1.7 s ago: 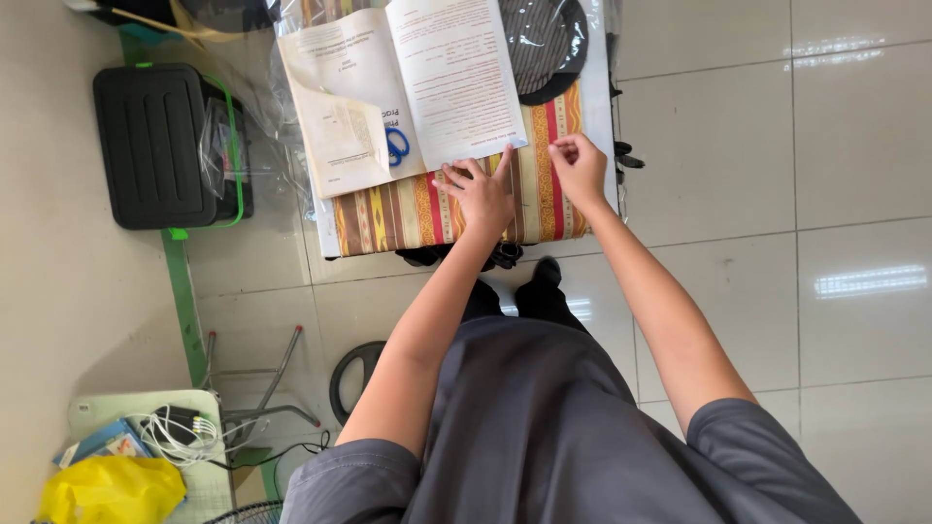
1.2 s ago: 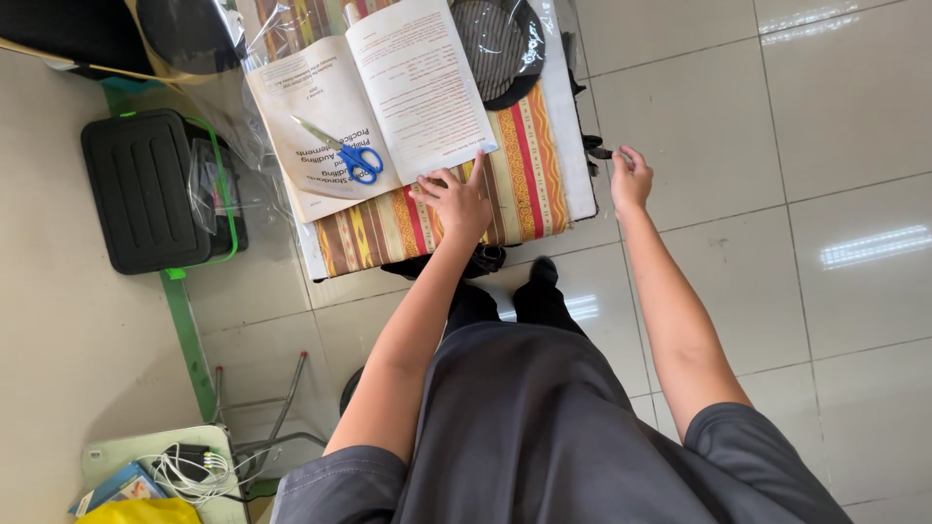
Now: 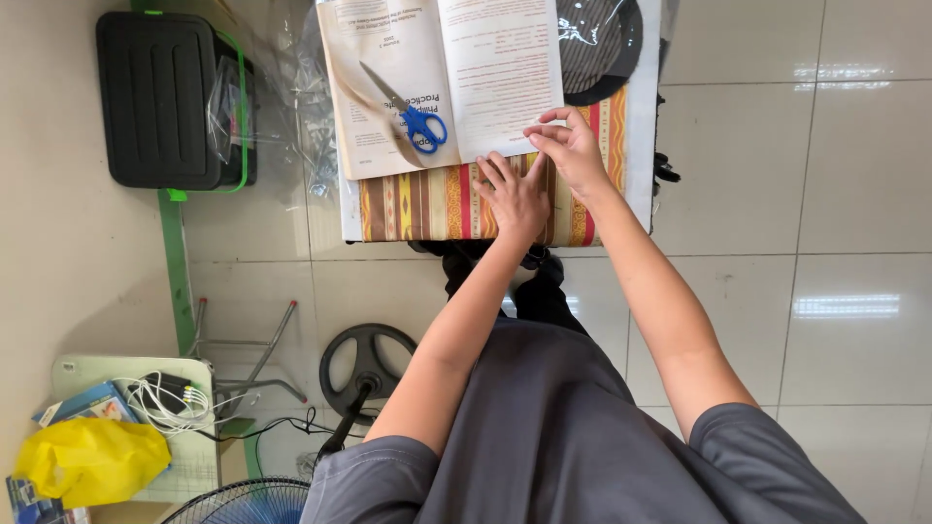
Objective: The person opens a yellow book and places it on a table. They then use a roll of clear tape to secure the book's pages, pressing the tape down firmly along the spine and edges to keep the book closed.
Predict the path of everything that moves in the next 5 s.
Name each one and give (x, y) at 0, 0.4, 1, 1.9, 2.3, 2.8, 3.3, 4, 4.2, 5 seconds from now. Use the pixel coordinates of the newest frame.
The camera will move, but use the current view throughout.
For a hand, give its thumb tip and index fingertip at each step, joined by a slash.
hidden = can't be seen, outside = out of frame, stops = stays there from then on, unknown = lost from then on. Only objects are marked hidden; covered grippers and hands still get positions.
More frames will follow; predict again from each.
strip of clear tape: (533, 132) (521, 134) (535, 140) (556, 143) (558, 143) (560, 144) (561, 145) (560, 141) (551, 142) (538, 148)
right hand: (535, 136)/(544, 119) (530, 135)/(525, 125) (550, 121)/(548, 121) (561, 145)/(556, 134) (571, 145)/(566, 127) (572, 142)/(577, 117) (573, 144)/(581, 112) (567, 138)/(582, 108) (552, 137)/(569, 110) (540, 140)/(557, 122)

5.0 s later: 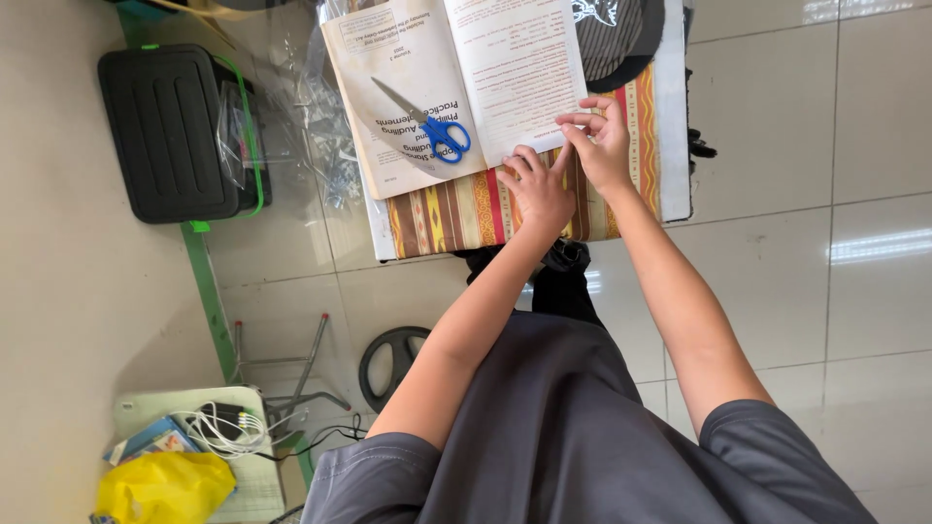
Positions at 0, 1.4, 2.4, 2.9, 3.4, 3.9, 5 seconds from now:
strip of clear tape: (562, 131) (554, 126) (552, 132) (553, 129) (552, 126) (541, 133) (585, 127)
left hand: (565, 189)/(565, 134) (562, 188)/(548, 146) (557, 175)/(528, 140) (552, 175)/(528, 141) (553, 175)/(528, 138) (540, 172)/(529, 137) (561, 188)/(565, 133)
right hand: (567, 126)/(584, 104) (547, 131)/(576, 103) (536, 134)/(571, 116) (534, 135)/(572, 113) (533, 133)/(569, 113) (530, 131)/(545, 120) (603, 107)/(625, 89)

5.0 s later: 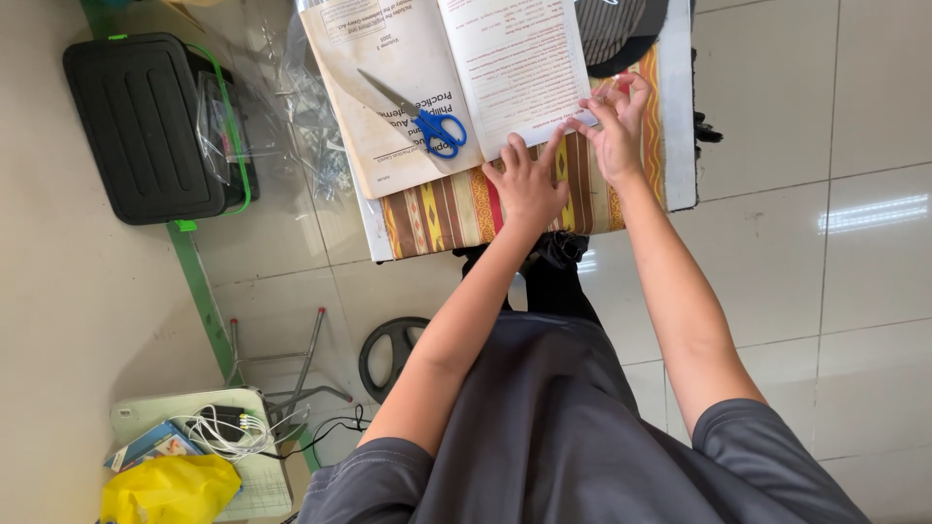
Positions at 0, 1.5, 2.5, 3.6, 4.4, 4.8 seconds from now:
strip of clear tape: (580, 119) (558, 128) (539, 130) (549, 128) (537, 138) (543, 135)
left hand: (556, 184)/(559, 126) (545, 204)/(520, 146) stops
right hand: (598, 99)/(622, 78) (540, 136)/(574, 107) (523, 137)/(557, 118) (529, 137)/(557, 120) (519, 139)/(546, 115) (533, 125)/(538, 118)

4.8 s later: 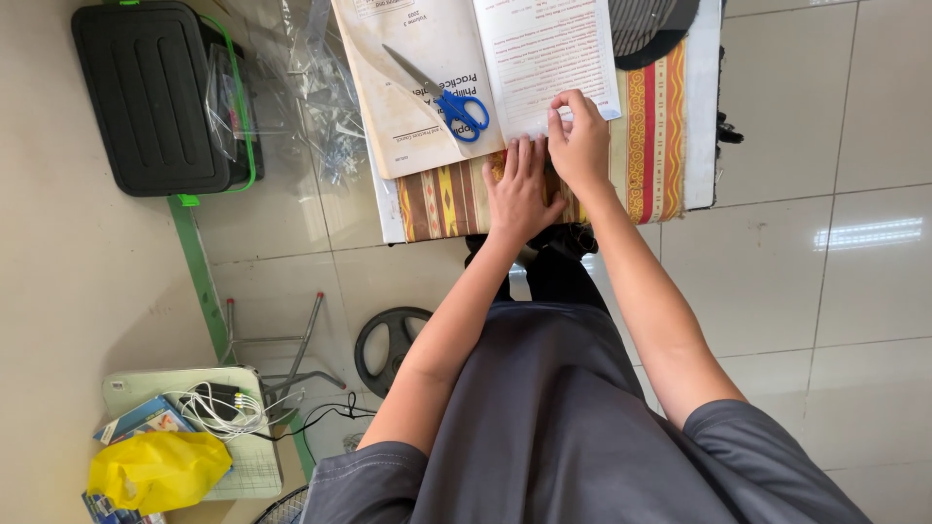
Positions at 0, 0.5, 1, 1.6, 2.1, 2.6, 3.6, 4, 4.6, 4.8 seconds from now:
strip of clear tape: (562, 121) (566, 120) (567, 122) (569, 123) (556, 125) (545, 125) (562, 118) (585, 119) stops
right hand: (553, 110)/(558, 104) (580, 106)/(584, 104) (587, 107)/(589, 105) (589, 109)/(590, 108) (560, 103)/(564, 98) (538, 110)/(539, 106) (539, 112)/(545, 109) (579, 128)/(602, 112) (571, 129)/(597, 108) (563, 127)/(596, 101)

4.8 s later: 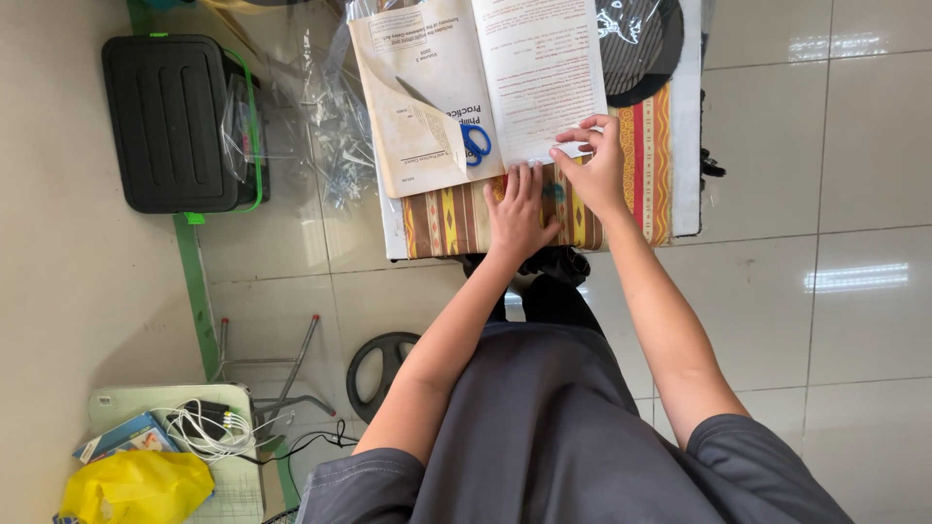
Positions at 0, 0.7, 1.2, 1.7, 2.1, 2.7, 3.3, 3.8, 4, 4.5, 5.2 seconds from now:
strip of clear tape: (569, 148) (554, 161) stops
right hand: (553, 150)/(582, 127) (561, 157)/(565, 151) (551, 156)/(545, 157) (552, 157)/(573, 144) (540, 151)/(561, 127) (539, 153)/(572, 133) (542, 157)/(573, 140) (541, 159)/(567, 140) (535, 159)/(564, 140) (536, 158)/(564, 136) (565, 144)/(575, 145)

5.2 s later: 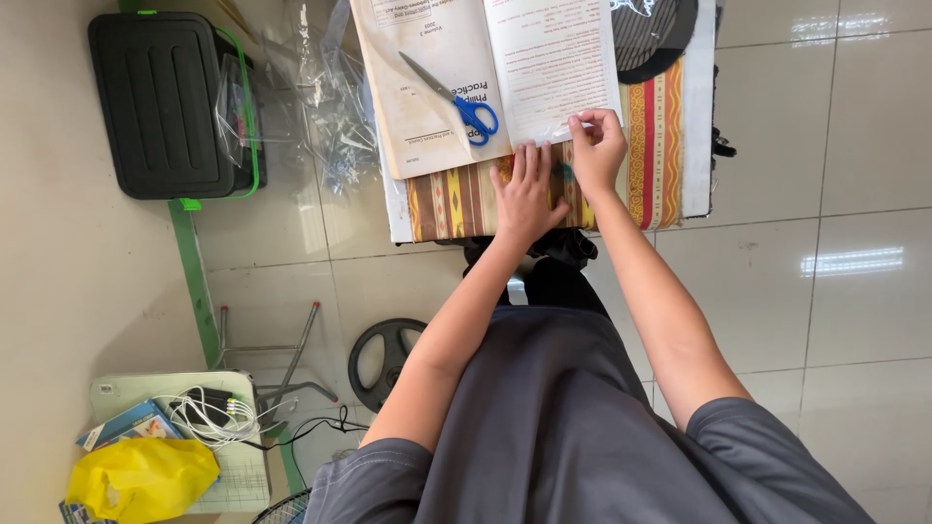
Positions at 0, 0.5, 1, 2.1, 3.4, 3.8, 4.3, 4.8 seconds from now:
right hand: (572, 119)/(583, 120) (548, 126)/(556, 123) (570, 124)/(581, 120) (574, 114)/(576, 115) (537, 134)/(544, 129) (555, 123)/(579, 107) (544, 132)/(578, 111) (545, 138)/(578, 117)

